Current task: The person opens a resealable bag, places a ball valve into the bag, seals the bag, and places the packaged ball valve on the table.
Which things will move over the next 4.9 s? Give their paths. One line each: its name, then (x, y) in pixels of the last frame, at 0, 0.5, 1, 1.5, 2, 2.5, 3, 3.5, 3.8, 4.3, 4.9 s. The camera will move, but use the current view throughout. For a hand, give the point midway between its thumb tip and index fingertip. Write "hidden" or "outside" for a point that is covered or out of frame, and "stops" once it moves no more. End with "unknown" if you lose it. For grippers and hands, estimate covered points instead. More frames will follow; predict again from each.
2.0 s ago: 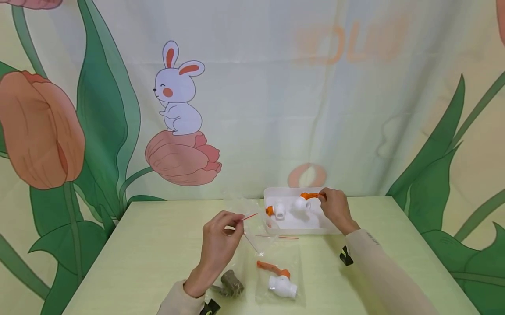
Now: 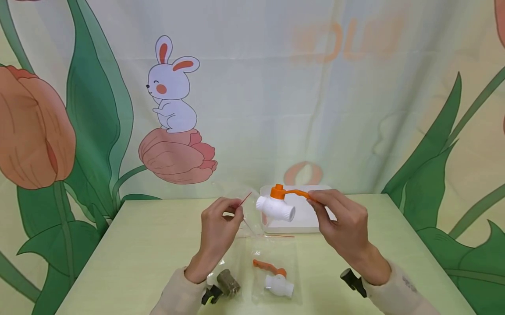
white ball valve with long orange handle: (278, 203) (273, 211) (270, 213) (268, 215) (267, 217) (269, 224) (269, 226) (266, 248) (263, 246) (261, 247) (258, 245)
clear resealable bag with red zip strip: (245, 212) (246, 213) (251, 215) (254, 218) (258, 222) (263, 228) (265, 231) (267, 237) (264, 236) (263, 236) (260, 234)
left hand: (238, 200) (242, 201) (247, 202) (252, 204) (257, 207) (260, 209) (260, 210) (258, 209) (256, 207) (254, 205) (251, 203)
right hand: (296, 194) (286, 201) (280, 204) (274, 205) (269, 204) (265, 209) (264, 208) (263, 208) (260, 209) (263, 202) (262, 202)

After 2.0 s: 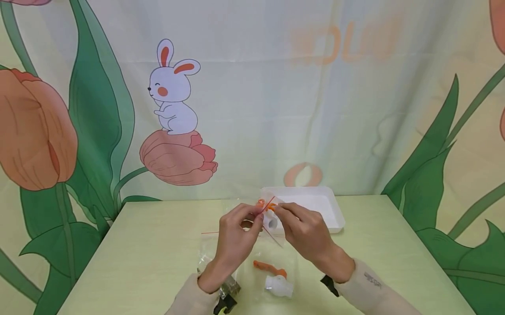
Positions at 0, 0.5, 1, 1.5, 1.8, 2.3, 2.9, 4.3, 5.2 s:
white ball valve with long orange handle: (267, 217) (269, 225) (269, 227) (266, 248) (263, 247) (261, 248) (258, 246) (251, 239) (251, 241)
clear resealable bag with red zip strip: (258, 223) (263, 228) (265, 232) (267, 238) (264, 237) (263, 236) (260, 234) (257, 229) (257, 230)
left hand: (257, 208) (260, 210) (260, 211) (258, 210) (256, 208) (254, 206) (251, 204) (241, 199) (241, 200)
right hand: (269, 205) (265, 209) (264, 208) (263, 209) (260, 210) (263, 202) (262, 202) (270, 205) (265, 213)

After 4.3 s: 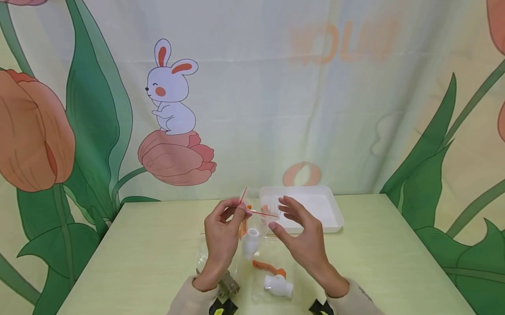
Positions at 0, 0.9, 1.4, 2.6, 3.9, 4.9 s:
white ball valve with long orange handle: (249, 239) (249, 241) (253, 243) (276, 248) (274, 254) (275, 253)
clear resealable bag with red zip strip: (256, 228) (256, 230) (257, 232) (267, 233) (268, 238) (268, 238)
left hand: (240, 198) (239, 200) (239, 201) (241, 199) (265, 208) (266, 208)

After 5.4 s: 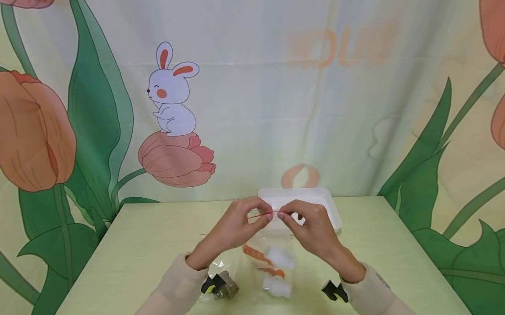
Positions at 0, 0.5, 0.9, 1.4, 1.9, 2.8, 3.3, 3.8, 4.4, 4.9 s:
left hand: (264, 210) (262, 210) (259, 211) (258, 211) (258, 211) (263, 212) (257, 211) (253, 212) (251, 212) (248, 211)

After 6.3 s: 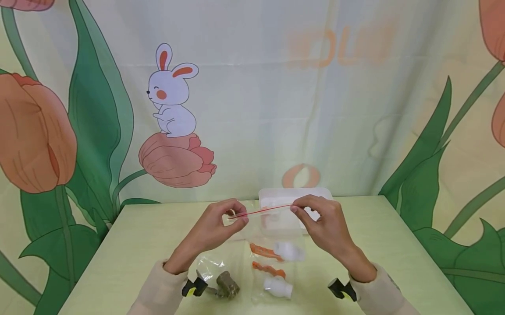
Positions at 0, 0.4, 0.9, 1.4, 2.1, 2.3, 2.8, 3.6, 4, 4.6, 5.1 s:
white ball valve with long orange handle: (282, 253) (283, 252) (286, 251) (288, 252) (288, 252) (287, 253) (287, 252) (289, 251) (291, 251) (295, 250) (308, 255)
clear resealable bag with red zip strip: (271, 235) (272, 235) (274, 234) (275, 234) (275, 235) (274, 235) (274, 235) (277, 235) (278, 234) (286, 234) (302, 240)
left hand: (243, 212) (243, 212) (239, 213) (238, 212) (240, 213) (241, 213) (245, 213) (242, 212) (240, 212) (251, 211) (268, 218)
right hand: (281, 203) (283, 203) (286, 202) (287, 201) (286, 201) (286, 202) (285, 202) (288, 201) (291, 201) (305, 203) (320, 207)

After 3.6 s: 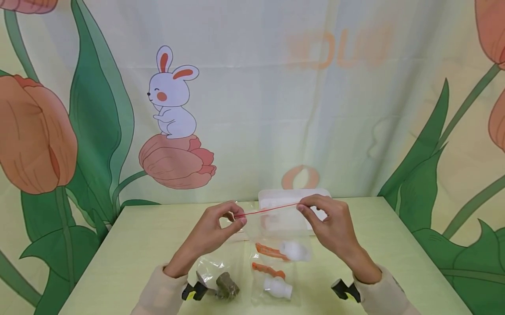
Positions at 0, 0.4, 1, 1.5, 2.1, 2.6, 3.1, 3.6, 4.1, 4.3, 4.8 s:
white ball valve with long orange handle: (289, 252) (291, 251) (295, 250) (308, 256) (322, 268) (335, 281) (339, 290) (338, 285) (336, 279) stops
clear resealable bag with red zip strip: (276, 235) (278, 235) (286, 234) (301, 241) (319, 256) (334, 269) (336, 274) (331, 267) (325, 261) (323, 260) (320, 259)
left hand: (242, 213) (239, 213) (251, 212) (267, 219) (284, 232) (297, 246) (299, 250) (295, 237) (288, 227) (285, 227) (281, 226)
right hand: (288, 202) (291, 202) (305, 204) (319, 208) (336, 220) (348, 230) (349, 236) (342, 227) (331, 218) (326, 218) (324, 218)

